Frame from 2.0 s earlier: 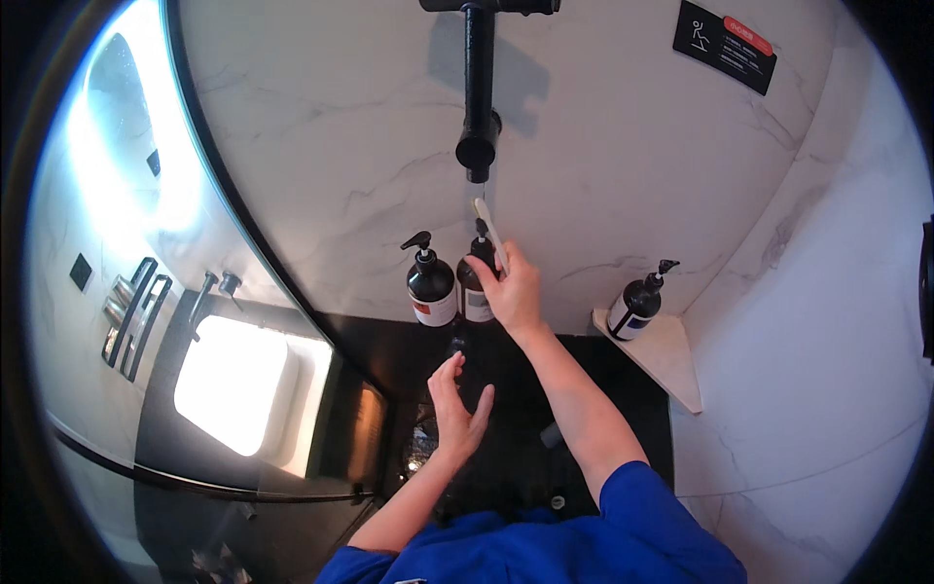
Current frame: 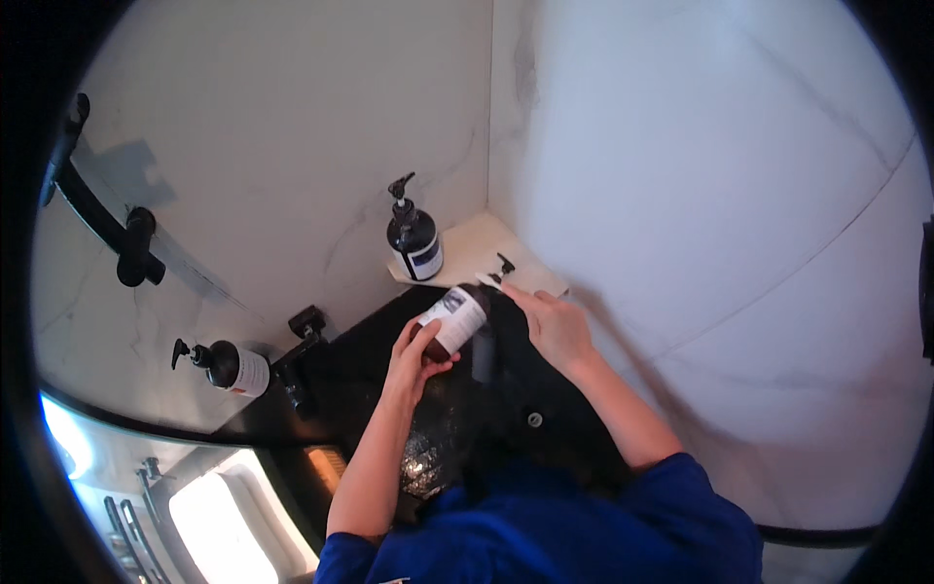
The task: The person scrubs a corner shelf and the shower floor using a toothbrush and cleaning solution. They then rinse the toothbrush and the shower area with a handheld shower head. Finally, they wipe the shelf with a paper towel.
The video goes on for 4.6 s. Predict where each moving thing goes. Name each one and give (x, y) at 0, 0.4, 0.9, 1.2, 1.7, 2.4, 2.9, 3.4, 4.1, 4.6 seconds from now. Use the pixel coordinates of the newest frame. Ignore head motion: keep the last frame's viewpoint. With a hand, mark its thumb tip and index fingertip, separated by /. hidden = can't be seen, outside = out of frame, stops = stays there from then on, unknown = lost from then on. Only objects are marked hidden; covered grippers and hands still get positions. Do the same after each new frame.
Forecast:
white toothbrush: (499, 285) (514, 276) (500, 281) (501, 279) (488, 286) (504, 276) (508, 272) (511, 282) (521, 294) (513, 269)
left hand: (439, 323)/(435, 313) (434, 320)/(438, 321) (415, 313)/(450, 326) (418, 319)/(449, 327) (411, 319)/(451, 328) (432, 328)/(443, 333) (471, 349)/(439, 312) (458, 360)/(458, 310) (455, 342)/(442, 319) (432, 314)/(469, 325)

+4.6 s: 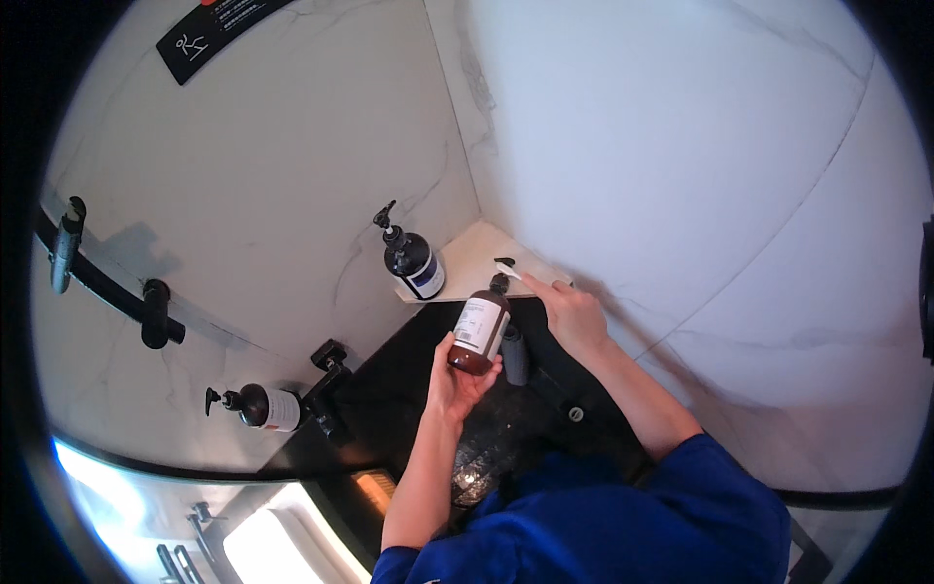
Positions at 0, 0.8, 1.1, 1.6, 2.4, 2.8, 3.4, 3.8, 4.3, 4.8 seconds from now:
white toothbrush: (517, 276) (550, 286) (505, 231) (532, 258) (529, 240) (525, 239) (505, 236) (504, 218) (522, 242) (508, 220)
brown pump bottle with white label: (479, 330) (481, 340) (478, 384) (441, 467) (460, 478) (463, 478) (466, 482) (458, 484) (458, 490) (466, 488)
left hand: (445, 333)/(485, 337) (448, 349)/(492, 343) (455, 410)/(489, 382) (463, 502)/(463, 447) (481, 511)/(465, 458) (481, 512)/(465, 462) (483, 515)/(470, 467) (475, 515)/(465, 471) (478, 522)/(456, 464) (482, 518)/(465, 469)
right hand: (546, 310)/(521, 285) (568, 308)/(550, 281) (525, 255)/(518, 238) (541, 265)/(536, 245) (553, 251)/(539, 230) (557, 254)/(535, 239) (528, 244)/(513, 228) (519, 231)/(514, 220) (542, 252)/(533, 234) (531, 230)/(518, 218)

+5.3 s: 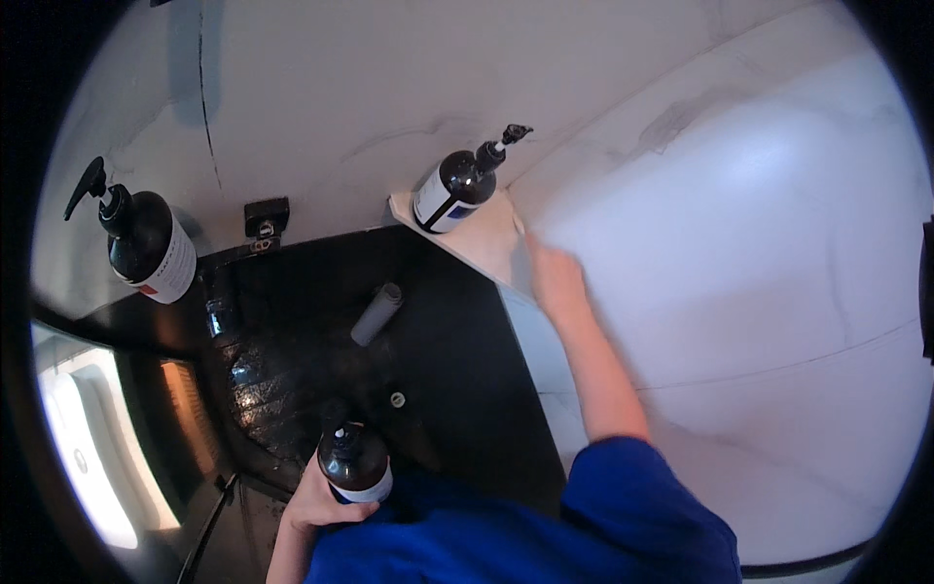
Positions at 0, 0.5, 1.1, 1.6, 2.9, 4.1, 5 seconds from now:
white toothbrush: (522, 229) (530, 258) (533, 254) (523, 212) (456, 290) (482, 130) outside
brown pump bottle with white label: (355, 463) (356, 460) (359, 466) (359, 467) (213, 466) (218, 207) hidden
dark pump bottle with blue-and-white label: (454, 191) (454, 191) (454, 191) (454, 191) (454, 191) (462, 195) outside
left hand: (377, 509)/(361, 435) (378, 508)/(364, 431) (381, 515)/(366, 434) (381, 518)/(368, 443) (272, 491)/(156, 400) (279, 267)/(190, 215) unknown
right hand: (544, 262)/(536, 238) (548, 286)/(546, 259) (552, 277)/(542, 253) (534, 246)/(534, 222) (466, 305)/(480, 303) (481, 148)/(506, 145) outside

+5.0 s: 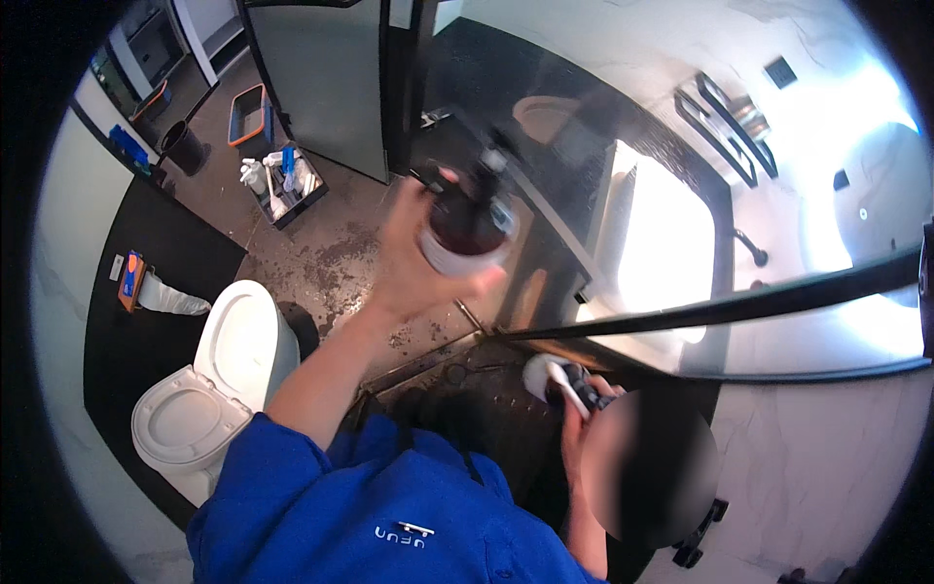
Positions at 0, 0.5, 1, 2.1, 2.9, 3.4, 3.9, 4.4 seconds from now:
white toothbrush: (569, 391) (379, 199) (369, 125) (399, 184) (677, 244) (682, 274) (716, 295) (707, 301)
brown pump bottle with white label: (468, 226) (299, 77) (311, 28) (358, 24) (624, 92) (677, 209) (667, 239) (659, 250)
dark pump bottle with blue-and-white label: (556, 381) (401, 199) (379, 129) (377, 189) (668, 244) (670, 252) stops
dark pump bottle with red-and-white label: hidden hidden hidden hidden (636, 111) (659, 208) (664, 220) (668, 231)
left hand: (495, 276)/(467, 187) (326, 91)/(302, 64) (323, 39)/(318, 16) (337, 37)/(378, 22) (614, 100)/(642, 102) (672, 218)/(678, 215) (660, 237)/(671, 236) (685, 271)/(678, 269)
right hand: (573, 395)/(592, 384) (398, 205)/(414, 187) (378, 127)/(388, 118) (389, 185)/(400, 199) (672, 242)/(671, 253) (684, 278)/(694, 281) (719, 297)/(719, 303) (706, 295)/(701, 300)

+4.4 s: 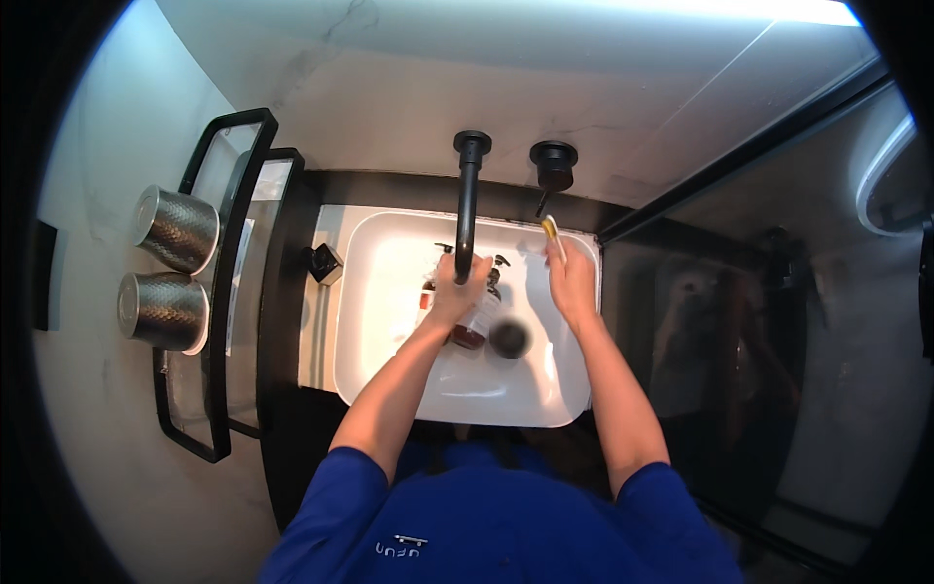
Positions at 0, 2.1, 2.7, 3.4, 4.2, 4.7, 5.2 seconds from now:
white toothbrush: (556, 241) (467, 342) (495, 367) (494, 381) (554, 365) (526, 330) (486, 311)
brown pump bottle with white label: (474, 318) (458, 339) (461, 355) (466, 378) (426, 284) (437, 194) (437, 194)
dark pump bottle with blue-and-white label: (508, 339) (508, 339) (508, 339) (508, 339) (508, 339) (513, 335) (426, 335)
left hand: (493, 264)/(485, 268) (461, 297)/(456, 301) (468, 287)/(469, 298) (459, 286)/(460, 297) (406, 243)/(416, 249) (422, 196)/(397, 181) (437, 354)/(426, 317)
right hand: (550, 246)/(552, 249) (440, 363)/(474, 334) (464, 369)/(459, 367) (465, 394)/(471, 380) (514, 372)/(553, 346) (492, 349)/(518, 320) (461, 311)/(458, 329)

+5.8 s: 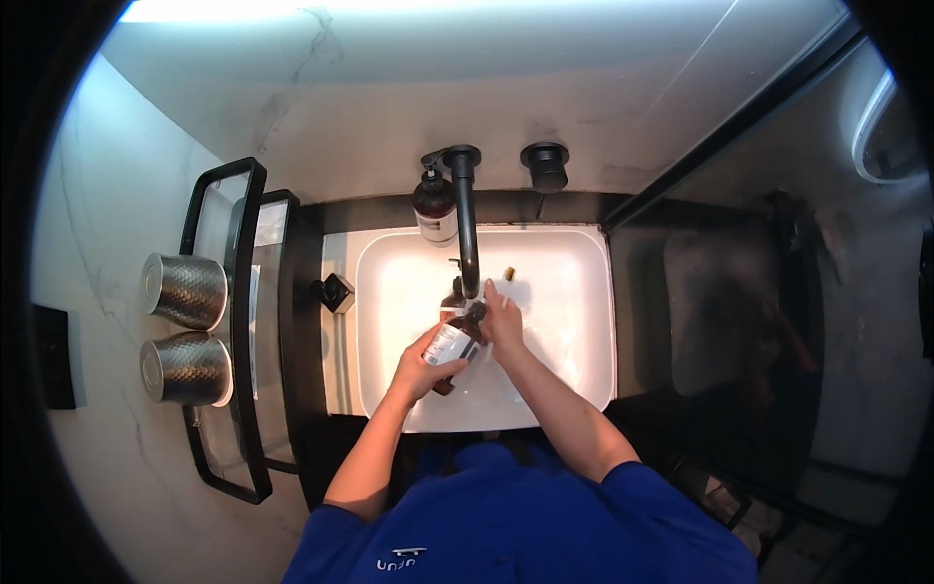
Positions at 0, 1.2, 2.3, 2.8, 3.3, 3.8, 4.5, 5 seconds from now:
white toothbrush: (505, 289) hidden hidden (523, 326) (542, 358) (539, 391) (510, 323) (486, 303)
dark pump bottle with blue-and-white label: (452, 345) (442, 366) (576, 223) (563, 209) stops
dark pump bottle with red-and-white label: (451, 308) hidden (464, 331) (494, 339) (510, 363) (509, 361) (484, 336) (468, 328)
left hand: (464, 367)/(451, 321) (467, 363)/(451, 332) (480, 325)/(454, 300) (484, 307)/(484, 310) (480, 308)/(488, 321) (460, 305)/(476, 302) (448, 291)/(466, 298) (447, 311)/(449, 299)
right hand: (487, 285)/(480, 301) (455, 289)/(446, 295) (546, 236)/(579, 221) (512, 335)/(519, 331) (510, 381)/(524, 365) (536, 355)/(511, 370) (505, 329)/(489, 342) (495, 310)/(476, 337)

